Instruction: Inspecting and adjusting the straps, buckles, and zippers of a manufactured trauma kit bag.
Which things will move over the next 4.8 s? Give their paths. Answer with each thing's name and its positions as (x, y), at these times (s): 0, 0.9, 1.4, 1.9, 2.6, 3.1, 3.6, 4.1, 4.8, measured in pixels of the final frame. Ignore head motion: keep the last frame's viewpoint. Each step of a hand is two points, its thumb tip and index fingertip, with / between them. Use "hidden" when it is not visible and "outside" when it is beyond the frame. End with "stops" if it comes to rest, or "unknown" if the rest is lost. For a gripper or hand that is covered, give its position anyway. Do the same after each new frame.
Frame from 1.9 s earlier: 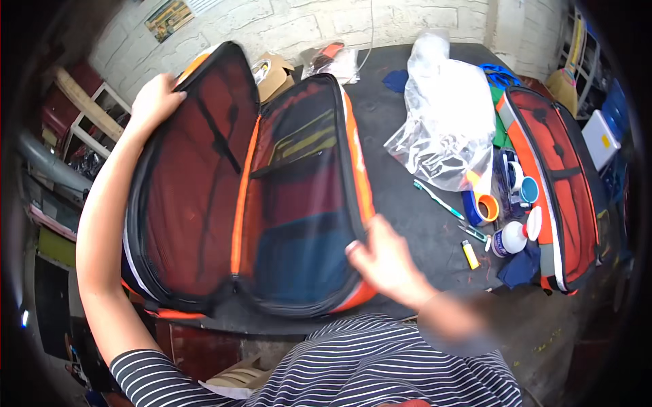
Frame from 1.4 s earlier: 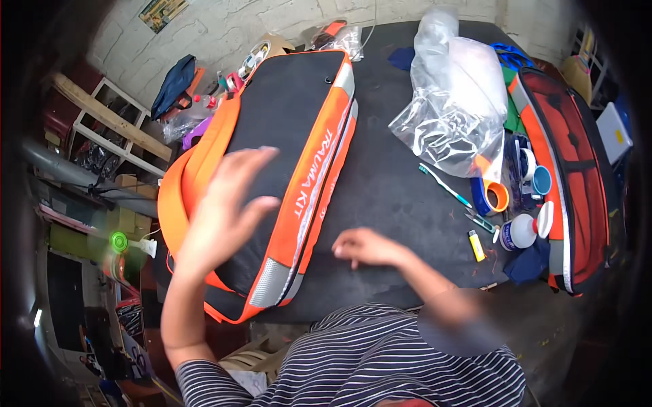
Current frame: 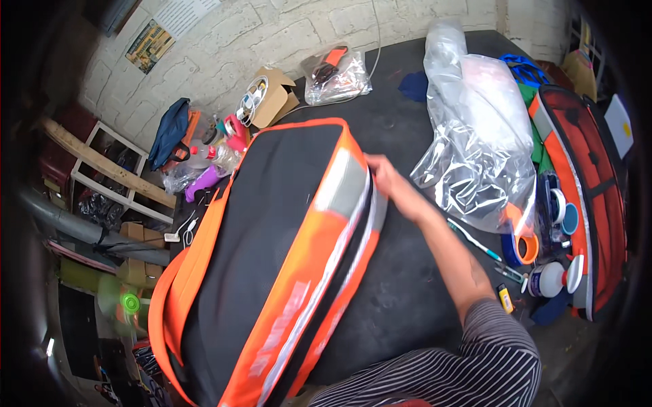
orange and black trauma kit bag with shoulder straps: (273, 259) (302, 282) (300, 273) (296, 284) (297, 280) (300, 291) (299, 309) (299, 258) (304, 287)
left hand: (216, 383)/(215, 371) (254, 181)/(254, 200) (250, 188)/(252, 209) (246, 187)/(252, 201) (234, 195)/(238, 204) (237, 180)/(240, 189) (348, 296)/(345, 244) (361, 171)/(358, 150) (167, 239)/(166, 195)
right hand: (377, 172)/(363, 158) (379, 171)/(375, 178) (273, 209)/(260, 211) (279, 217)/(266, 223) (311, 201)/(305, 199) (362, 331)/(360, 325) (359, 316)/(359, 316) (379, 155)/(381, 160) (373, 337)/(376, 328)

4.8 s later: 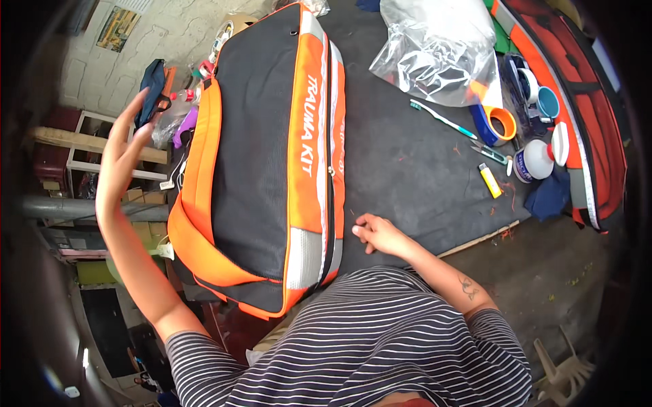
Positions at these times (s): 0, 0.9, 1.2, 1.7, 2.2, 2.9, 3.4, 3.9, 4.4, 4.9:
orange and black trauma kit bag with shoulder straps: (265, 163) (284, 173) (257, 183) (258, 179) (245, 183) (240, 206) (258, 208) (236, 194) (230, 168) (267, 136)
left hand: (142, 134)/(141, 103) (286, 241)/(284, 227) (324, 257)/(289, 212) (310, 250)/(284, 219) (281, 236)/(282, 237) (290, 300)/(280, 293) (272, 268)/(268, 250) (168, 188)/(164, 168) (146, 194)/(140, 181) (232, 242)/(228, 239)
right hand: (353, 227)/(358, 222) (451, 183)/(447, 166) (300, 268)/(274, 246) (308, 248)/(282, 235) (313, 247)/(291, 235) (338, 295)/(352, 289) (339, 265)/(344, 265) (274, 242)/(290, 252) (390, 102)/(391, 101) (373, 145)/(381, 144)

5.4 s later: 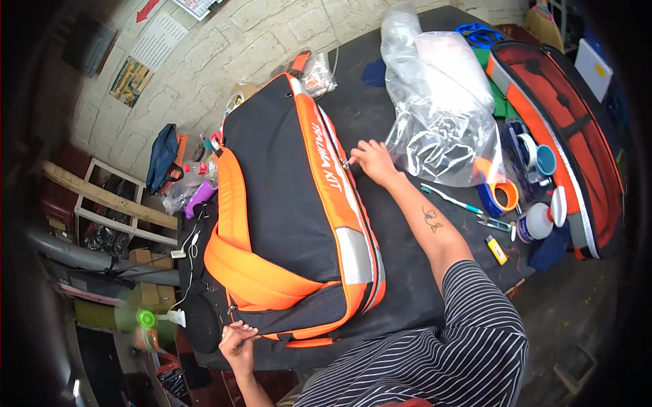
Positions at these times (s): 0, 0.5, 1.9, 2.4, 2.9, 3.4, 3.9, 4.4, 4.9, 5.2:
orange and black trauma kit bag with shoulder straps: (290, 214) (286, 231) (289, 257) (299, 226) (296, 215) (296, 210) stops
yellow lighter: (496, 249) (496, 249) hidden (495, 240) (398, 283) (334, 281) (335, 283) (350, 283) (321, 286) (318, 289)
left hand: (257, 334)/(253, 332) (228, 319)/(217, 300) (294, 390)/(283, 351) (289, 288)/(259, 239) (303, 250)/(315, 264) (299, 252)/(307, 262) (301, 253)/(310, 262) (311, 262)/(337, 272) (292, 262)/(301, 266) (284, 259)/(291, 274)
right hand: (357, 161)/(357, 161) (399, 244)/(395, 243) (501, 220)/(503, 208) (491, 246)/(502, 235) (407, 266)/(401, 243) (329, 264)/(341, 257) (330, 266)/(342, 260) (336, 265)/(340, 265) (327, 278)/(326, 264) (313, 274)/(323, 266)

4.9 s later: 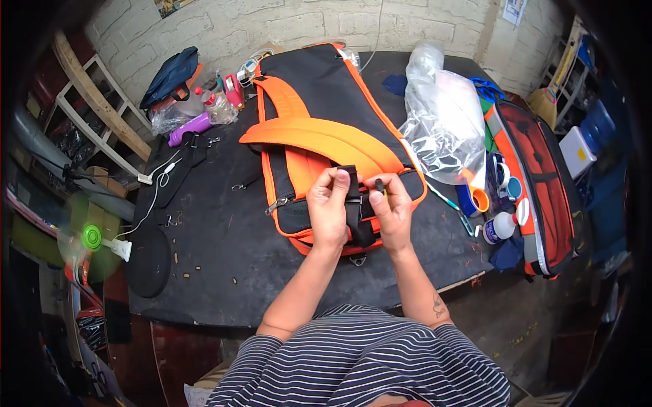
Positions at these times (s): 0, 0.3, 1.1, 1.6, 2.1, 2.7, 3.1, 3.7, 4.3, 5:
orange and black trauma kit bag with shoulder straps: (334, 144) (331, 144) (331, 144) (333, 146) (332, 149) (334, 167) (333, 173) (334, 165) (314, 171) (323, 182)
yellow lighter: (381, 189) (367, 198) (366, 199) (367, 199) (389, 187) (422, 160) (426, 194) (396, 235) (407, 245) (392, 259)
left hand: (346, 171)/(349, 179) (332, 170)/(335, 186) (336, 171)/(336, 184) (333, 171)/(336, 184) (356, 170)/(362, 178) (353, 180)/(353, 176) (362, 203)/(356, 187) (349, 267)/(346, 241) (384, 249)/(378, 237) (356, 273)/(361, 252)
right hand: (374, 191)/(370, 184) (352, 193)/(361, 189) (351, 195)/(363, 189) (352, 195)/(364, 190) (364, 181)/(372, 189) (402, 152)/(396, 157) (394, 203)/(405, 186) (389, 238)/(384, 225) (396, 239)/(394, 231) (479, 176)/(478, 168)

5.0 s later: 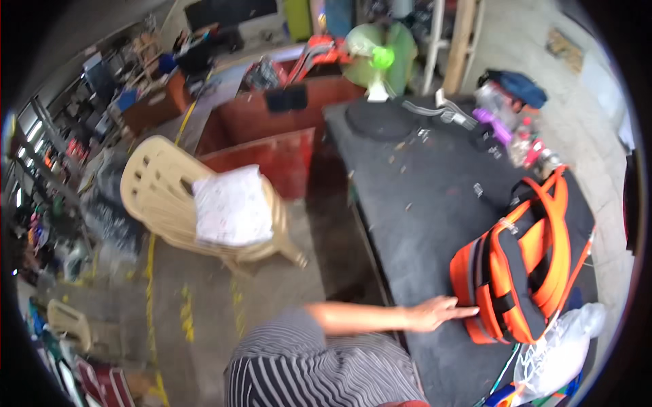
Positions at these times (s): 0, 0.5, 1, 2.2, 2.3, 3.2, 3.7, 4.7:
yellow lighter: (460, 344) (445, 340) (453, 330) (465, 325) (465, 324) (465, 324) (465, 347) (453, 342)
left hand: (448, 316)/(475, 312) (447, 304)/(459, 307) (446, 310)/(459, 310) (462, 300)/(468, 298) (460, 301)/(468, 298) (460, 304)/(467, 300) (460, 309)/(466, 297) (455, 297)/(459, 308)
right hand: (530, 392)/(535, 390) (444, 338)/(449, 333) (445, 317)/(457, 316) (460, 318)/(465, 310) (461, 318)/(466, 311) (461, 313)/(462, 309) (462, 340)/(472, 341) (451, 334)/(459, 339)

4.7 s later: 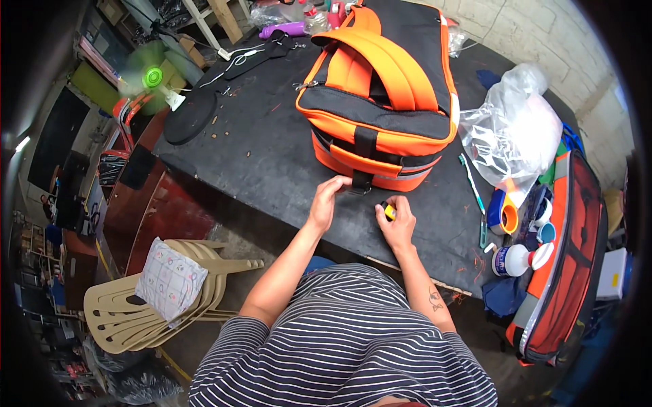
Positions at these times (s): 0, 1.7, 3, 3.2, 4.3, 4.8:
yellow lighter: (389, 211) (408, 187) (407, 186) hidden hidden (432, 170)
left hand: (338, 179)/(354, 183) (395, 175)/(381, 167) (391, 169)/(399, 154) (405, 171)/(411, 152) (365, 192)/(341, 152) (398, 217)/(375, 166)
right hand: (379, 206)/(391, 204) (397, 180)/(409, 177) (397, 180)/(408, 178) (415, 186)/(421, 183) (444, 182)/(452, 172) (424, 166)/(429, 156)

